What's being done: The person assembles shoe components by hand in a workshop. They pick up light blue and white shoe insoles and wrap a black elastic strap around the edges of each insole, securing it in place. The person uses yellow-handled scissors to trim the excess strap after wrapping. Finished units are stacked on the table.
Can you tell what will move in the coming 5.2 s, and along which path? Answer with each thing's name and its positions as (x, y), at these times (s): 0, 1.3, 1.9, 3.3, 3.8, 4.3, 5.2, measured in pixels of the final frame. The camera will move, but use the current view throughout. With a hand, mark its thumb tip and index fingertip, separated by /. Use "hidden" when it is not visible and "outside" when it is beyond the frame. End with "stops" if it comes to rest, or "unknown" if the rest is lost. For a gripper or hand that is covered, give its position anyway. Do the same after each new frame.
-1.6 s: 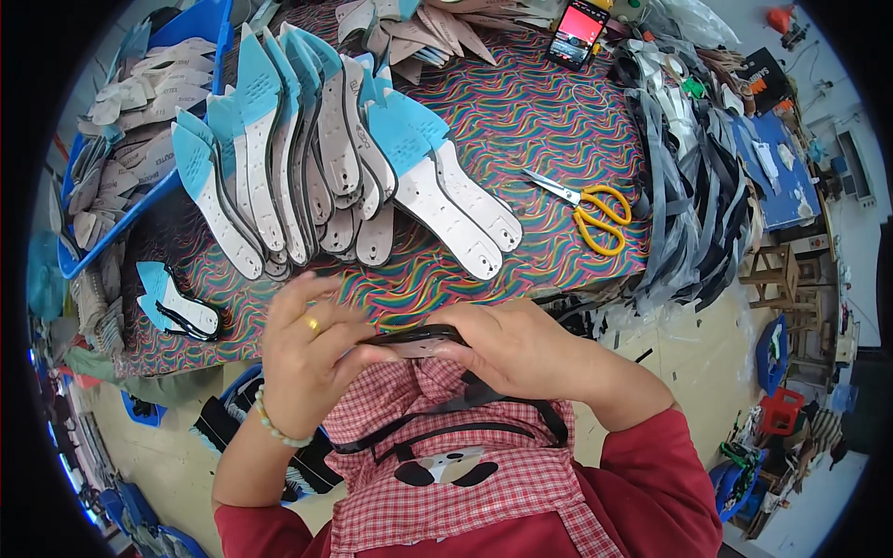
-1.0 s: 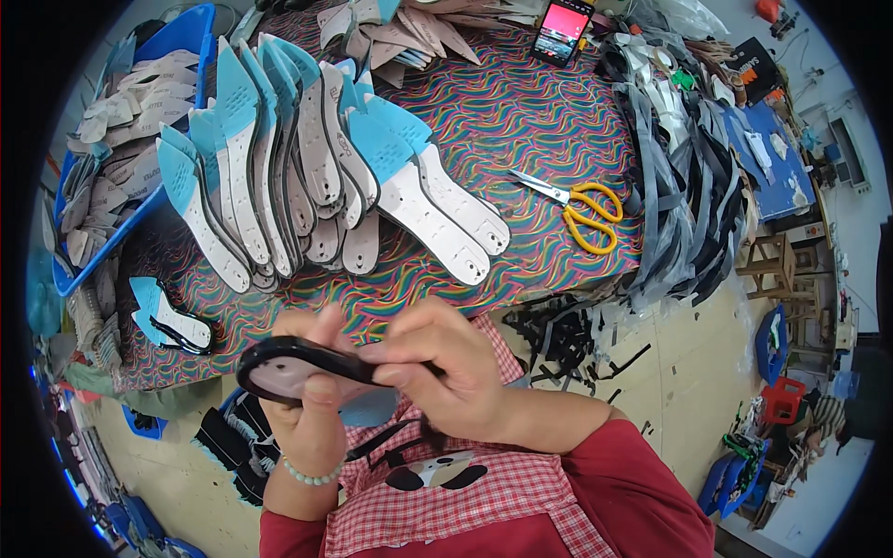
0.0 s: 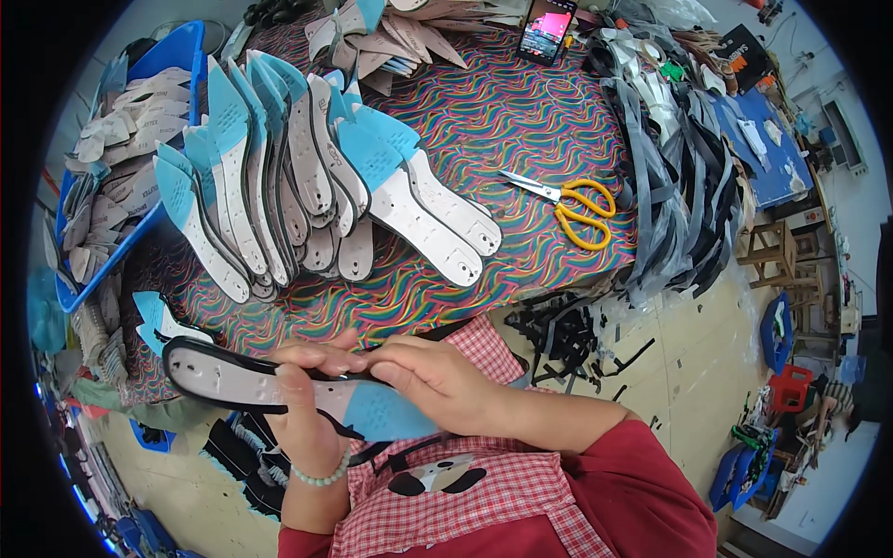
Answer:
yellow-handled scissors: (565, 204) (559, 200) (430, 365) (572, 211) stops
light blue and white insole: (300, 393) (295, 339) (324, 352) (233, 451) (166, 310) stops
long black elastic strap: (356, 375) (369, 314) (395, 310) (410, 281) (467, 301) (273, 448) (281, 457)
left hand: (286, 374)/(317, 360) (317, 336)/(320, 320) (320, 310)/(347, 304) (272, 441)/(257, 397) (264, 397)/(263, 393) (277, 439)/(273, 425) (281, 454)/(288, 435)
right hand: (375, 375)/(368, 364) (580, 230)/(580, 183) (432, 408)/(416, 327) (399, 372)/(394, 358) (496, 329)/(498, 321) (306, 467)/(299, 455) (282, 450)/(282, 438)

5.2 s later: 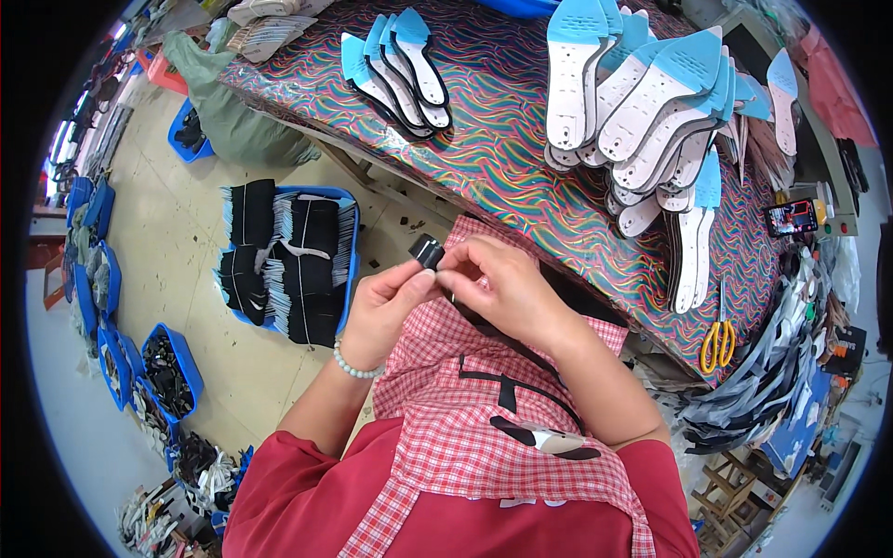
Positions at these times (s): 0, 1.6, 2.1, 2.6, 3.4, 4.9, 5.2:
yellow-handled scissors: (720, 328) (720, 328) (720, 328) (720, 328) (720, 328) (671, 349) (689, 367)
long black elastic strap: (446, 286) (663, 486) (662, 474) (654, 391) (626, 405) (652, 364) (675, 332)
left hand: (418, 277)/(436, 267) (589, 425)/(628, 432) (612, 405)/(620, 382) unknown
right hand: (448, 279)/(455, 269) outside unknown

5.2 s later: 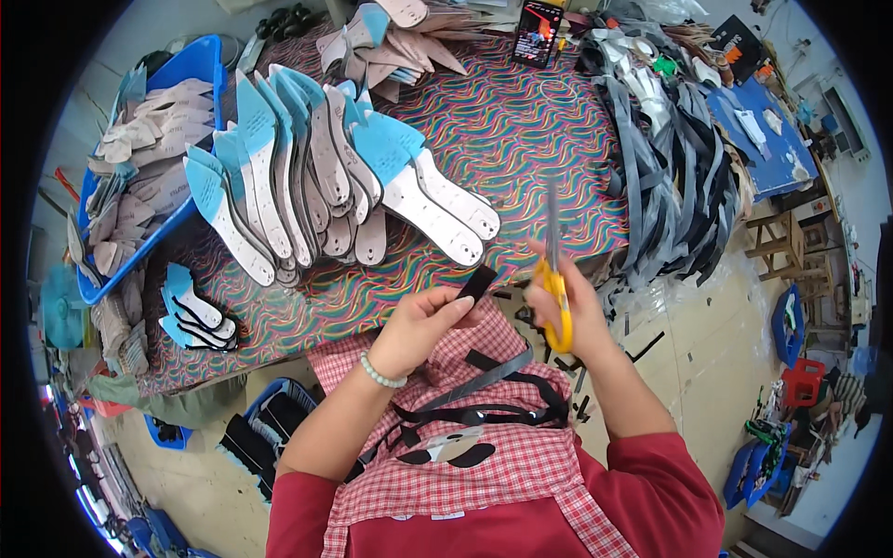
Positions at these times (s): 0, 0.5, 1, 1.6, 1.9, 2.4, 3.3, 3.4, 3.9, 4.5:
yellow-handled scissors: (554, 276) (558, 341) (536, 176) stops
light blue and white insole: (223, 219) (223, 219) (223, 219) (218, 212) (126, 269) (356, 327) (314, 316) (303, 321) (294, 323) (323, 281)
long black elastic strap: (472, 290) (499, 297) (438, 275) (360, 324) (375, 337) (404, 345) (371, 335) (369, 341) (352, 332) (378, 323)
left hand: (467, 302)/(477, 304) (493, 304)/(493, 319) (422, 287)/(427, 286) (222, 222)/(227, 215) (115, 281)/(142, 251) (348, 318)/(347, 280) (328, 305)/(340, 275) (312, 313)/(336, 274) (295, 316)/(318, 273) (359, 289)/(344, 263)
right hand: (525, 304)/(531, 255) (539, 352)/(539, 324) (441, 259)/(424, 234) (278, 274)/(268, 267) (275, 266)/(263, 261) (395, 307)/(379, 302) (359, 316)/(352, 306) (353, 318)/(343, 306) (375, 355)/(371, 344) (384, 310)/(390, 293)

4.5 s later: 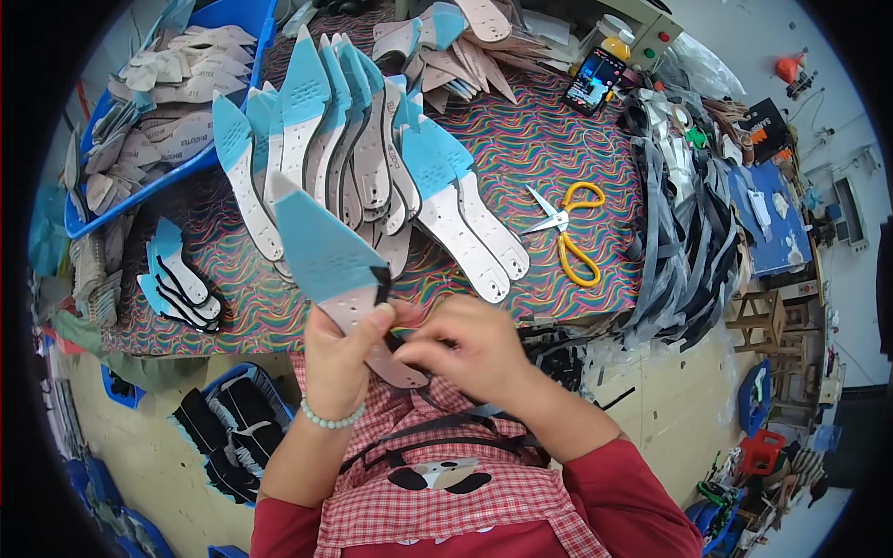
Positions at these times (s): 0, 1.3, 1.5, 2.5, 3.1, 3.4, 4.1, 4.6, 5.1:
yellow-handled scissors: (565, 225) (565, 225) (565, 225) (565, 225) (565, 225) (565, 225) (565, 225) (568, 237) (505, 407)
light blue and white insole: (349, 293) (296, 304) (363, 306) (355, 401) (339, 373) (347, 389) (308, 378) (127, 364) (344, 321)
long black elastic strap: (399, 349) (403, 386) (425, 370) (442, 382) (372, 367) (395, 373) (374, 389) (253, 340) (429, 309)
left hand: (387, 309)/(371, 276) (275, 274)/(307, 274) (389, 370)/(382, 354) (373, 385)/(383, 353) (290, 340)/(331, 326) (356, 375)/(388, 339) (347, 386)/(350, 371) (114, 354)/(115, 335) (364, 272)/(388, 266)
right hand: (409, 336)/(417, 319) (405, 352)/(412, 320) (445, 324)/(451, 293) (421, 354)/(419, 309) (379, 380)/(387, 361) (389, 373)/(390, 362) (395, 403)/(384, 368) (564, 257)/(584, 221) (486, 415)/(483, 337)

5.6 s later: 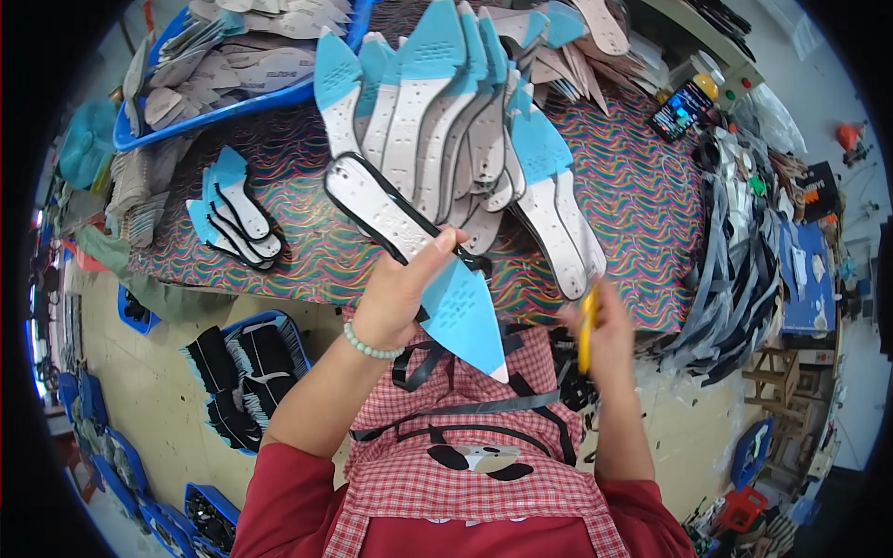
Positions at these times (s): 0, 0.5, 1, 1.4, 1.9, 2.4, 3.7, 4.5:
yellow-handled scissors: (587, 307) (652, 245) stops
light blue and white insole: (423, 262) (395, 355) (219, 194) (222, 236) stops
light blue and white insole: (340, 112) (340, 112) (340, 112) (340, 112) (340, 112) (340, 112) (446, 320) (480, 316)
long black elastic strap: (426, 363) (426, 363) (426, 363) (537, 383) (688, 382) (610, 395) (511, 374) (502, 362)
left hand: (447, 234)/(465, 245) (311, 320)/(370, 245) (241, 276)/(245, 253) (476, 410)/(493, 366) (562, 426)/(587, 391) (386, 440)/(391, 444) (443, 304)/(449, 266) (475, 306)/(488, 279)
right hand: (565, 317)/(591, 276) (457, 359)/(459, 358) (476, 316)/(483, 299) (615, 348)/(598, 318) (846, 325)/(847, 329) (838, 334)/(838, 335) (505, 324)/(496, 313) (503, 314)/(504, 300)

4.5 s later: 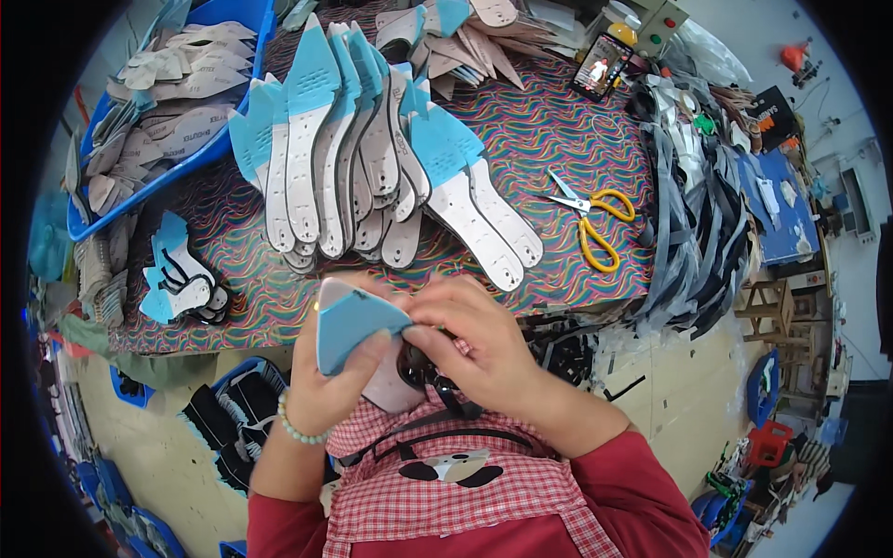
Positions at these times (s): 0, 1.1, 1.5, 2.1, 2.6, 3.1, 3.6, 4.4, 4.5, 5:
light blue and white insole: (367, 346) (375, 278) (412, 287) (271, 313) (268, 317) (249, 341) (306, 309) (273, 324) (301, 315) (393, 375)
long black elastic strap: (433, 377) (435, 380) (453, 382) (407, 382) (405, 385) (408, 368) (421, 370) (407, 380) (407, 371) (414, 388)
left hand: (379, 330)/(388, 300) (414, 291)/(394, 256) (418, 303)/(412, 281) (327, 287)/(350, 314) (281, 266)/(321, 283) (319, 293)/(357, 326) (358, 287)/(383, 313) (272, 275)/(303, 284) (349, 317)/(382, 314) (416, 363)/(415, 328)
right hand: (415, 330)/(414, 316) (415, 335)/(432, 318) (443, 300)/(439, 297) (413, 335)/(401, 288) (432, 350)/(435, 308) (417, 312)/(408, 282) (431, 308)/(418, 283) (413, 356)/(420, 323) (433, 325)/(438, 295) (449, 367)/(426, 318)

